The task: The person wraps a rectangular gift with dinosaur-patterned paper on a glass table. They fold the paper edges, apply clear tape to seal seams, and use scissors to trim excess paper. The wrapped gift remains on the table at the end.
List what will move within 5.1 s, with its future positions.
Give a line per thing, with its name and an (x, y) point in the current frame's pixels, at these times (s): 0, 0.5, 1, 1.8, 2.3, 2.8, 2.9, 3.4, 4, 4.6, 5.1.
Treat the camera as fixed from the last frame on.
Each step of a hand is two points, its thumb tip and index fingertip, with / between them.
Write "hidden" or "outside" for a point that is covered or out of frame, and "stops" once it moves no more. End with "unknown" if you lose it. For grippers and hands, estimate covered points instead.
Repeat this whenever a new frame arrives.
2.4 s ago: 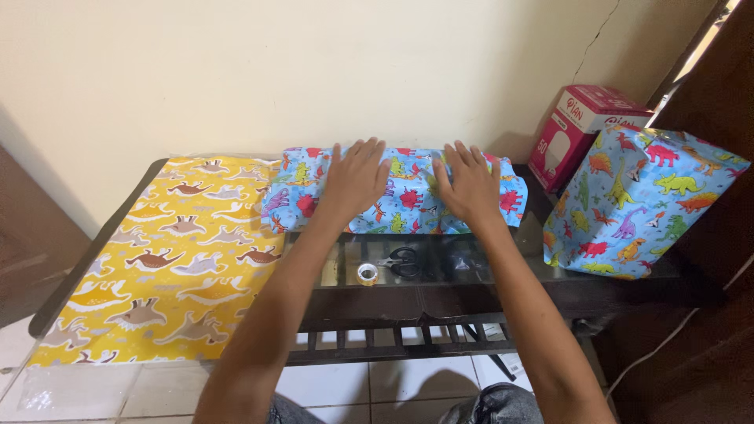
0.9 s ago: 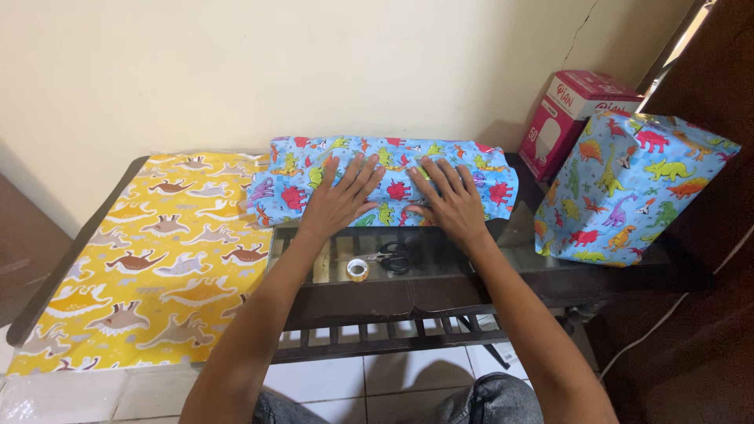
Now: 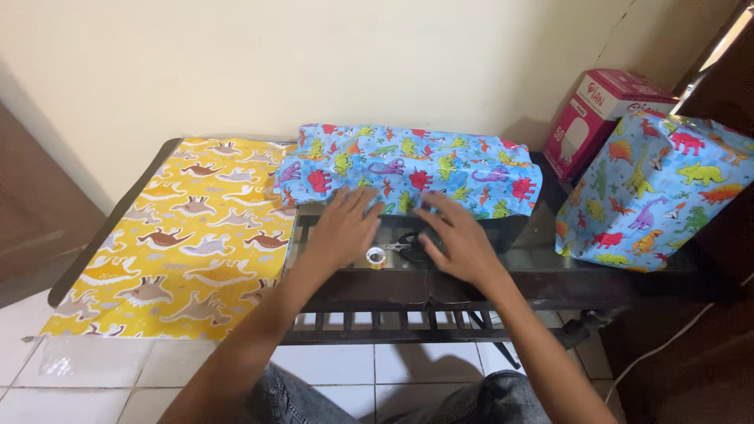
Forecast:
small roll of clear tape: (376, 257) (376, 257) (367, 257) (244, 270) (227, 275) (211, 261) (203, 254) (188, 244) (186, 253) (186, 254) (198, 247)
black-handled scissors: (402, 246) (402, 246) (383, 253) (261, 263) (238, 265) (223, 249) (215, 243) (200, 234) (171, 250) (175, 243) (177, 242)
left hand: (378, 223)/(381, 201) (381, 271)/(366, 235) (373, 271)/(363, 249) (253, 280)/(235, 261) (235, 287)/(216, 270) (221, 271)/(198, 256) (213, 264)/(191, 252) (198, 251)/(174, 238) (198, 263)/(175, 248) (171, 264)/(161, 263) (174, 264)/(164, 270)
right hand: (422, 239)/(417, 209) (402, 264)/(395, 232) (394, 265)/(386, 243) (271, 273)/(259, 251) (254, 278)/(241, 256) (240, 259)/(227, 242) (233, 253)/(217, 235) (213, 241)/(198, 228) (189, 240)/(166, 240) (192, 267)/(179, 249) (201, 262)/(201, 237)

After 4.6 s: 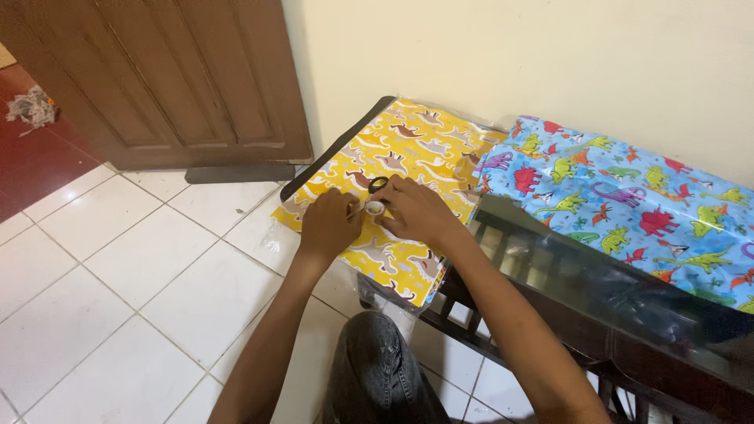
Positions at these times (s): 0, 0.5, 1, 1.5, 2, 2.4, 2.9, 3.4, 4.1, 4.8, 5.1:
left hand: (359, 211)/(353, 207) (361, 212)/(353, 214) (366, 214)/(353, 207) (414, 214)/(402, 199) (568, 256)/(565, 222) (580, 270)/(574, 239) (588, 274)/(583, 244) (620, 277)/(616, 248) (598, 223)/(593, 176) (589, 222)/(589, 174) (589, 223)/(590, 177)
right hand: (377, 222)/(373, 202) (384, 221)/(392, 199) (379, 223)/(387, 200) (446, 232)/(461, 199) (592, 272)/(621, 247) (597, 288)/(623, 264) (608, 292)/(635, 266) (641, 302)/(674, 277) (708, 281)/outside (718, 278)/outside (728, 276)/outside

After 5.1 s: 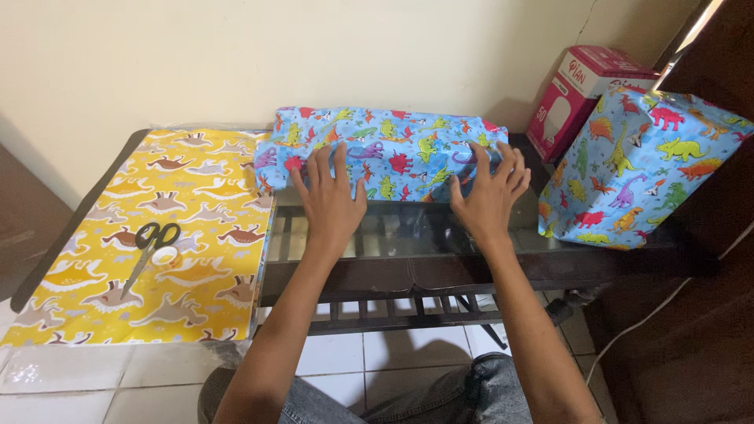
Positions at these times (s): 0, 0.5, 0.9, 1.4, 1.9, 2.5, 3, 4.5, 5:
long gift in blue dinosaur paper: (384, 153) (386, 160) (378, 166) (376, 170) (374, 177) (377, 189) stops
left hand: (359, 183)/(340, 146) (370, 181)/(352, 158) (384, 181)/(366, 167) (351, 163)/(343, 134) (354, 180)/(342, 157) (368, 194)/(349, 178) (366, 207)/(361, 201) (374, 235)/(372, 212) (390, 238)/(375, 227)
right hand: (453, 181)/(476, 146) (430, 177)/(463, 143) (425, 174)/(455, 142) (422, 173)/(454, 141) (415, 170)/(437, 144) (416, 158)/(411, 138) (391, 198)/(404, 141) (396, 241)/(399, 229) (404, 225)/(428, 186)

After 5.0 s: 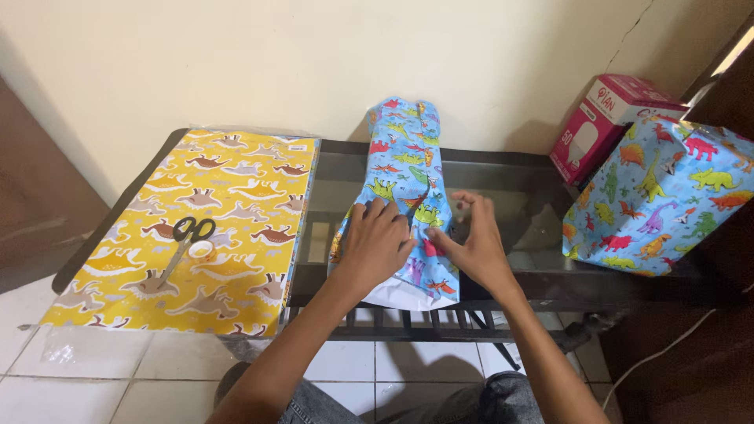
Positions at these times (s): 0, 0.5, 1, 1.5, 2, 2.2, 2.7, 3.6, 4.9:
left hand: (416, 244)/(402, 232) (405, 232)/(408, 212) (444, 260)/(422, 228) (441, 263)/(444, 234) (447, 289)/(448, 258) (446, 286)/(441, 246) (431, 276)/(430, 252) (426, 272)/(429, 245) (418, 274)/(415, 251)
right hand: (431, 233)/(457, 196) (434, 229)/(446, 221) (439, 229)/(454, 232) (449, 227)/(454, 225) (445, 225)/(454, 227) (439, 232)/(452, 226) (445, 235)/(457, 227) (440, 243)/(448, 228) (441, 263)/(440, 227)

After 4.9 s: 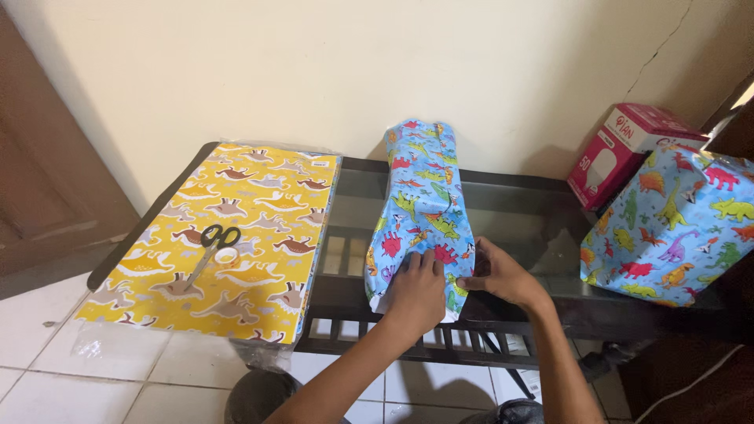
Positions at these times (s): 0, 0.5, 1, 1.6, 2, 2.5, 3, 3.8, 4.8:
left hand: (435, 294)/(432, 271) (459, 292)/(435, 273) (453, 294)/(435, 273) (448, 287)/(444, 264) (441, 297)/(443, 267) (457, 299)/(448, 277) (447, 295)/(449, 274) (449, 299)/(442, 269) (460, 300)/(440, 282)
right hand: (458, 285)/(458, 249) (455, 284)/(468, 248) (451, 282)/(461, 246) (454, 283)/(460, 242) (458, 278)/(462, 241) (455, 279)/(464, 243) (454, 276)/(461, 238) (441, 251)/(435, 245) (438, 249)/(427, 246)

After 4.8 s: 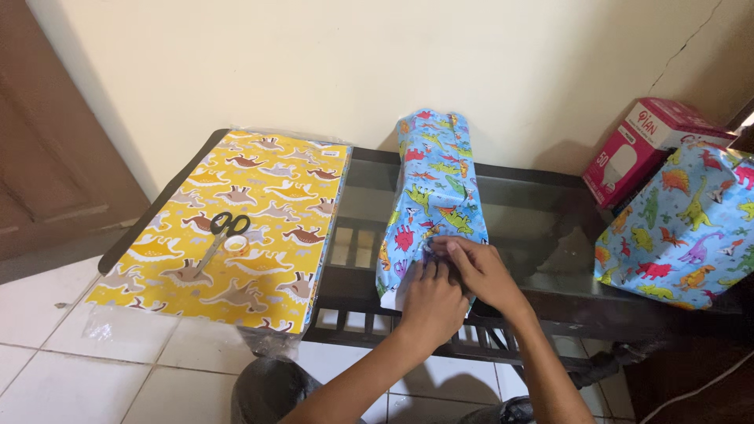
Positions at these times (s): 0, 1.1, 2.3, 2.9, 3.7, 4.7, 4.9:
left hand: (469, 295)/(449, 277) (459, 300)/(448, 271) (457, 298)/(432, 260) (458, 301)/(419, 260) (412, 266)/(395, 245) (384, 259)/(380, 243) (387, 260)/(378, 243)
right hand: (448, 243)/(437, 240) (433, 243)/(416, 238) (418, 242)/(406, 233) (423, 237)/(408, 233) (419, 243)/(409, 230) (417, 262)/(412, 256) (415, 266)/(409, 259)

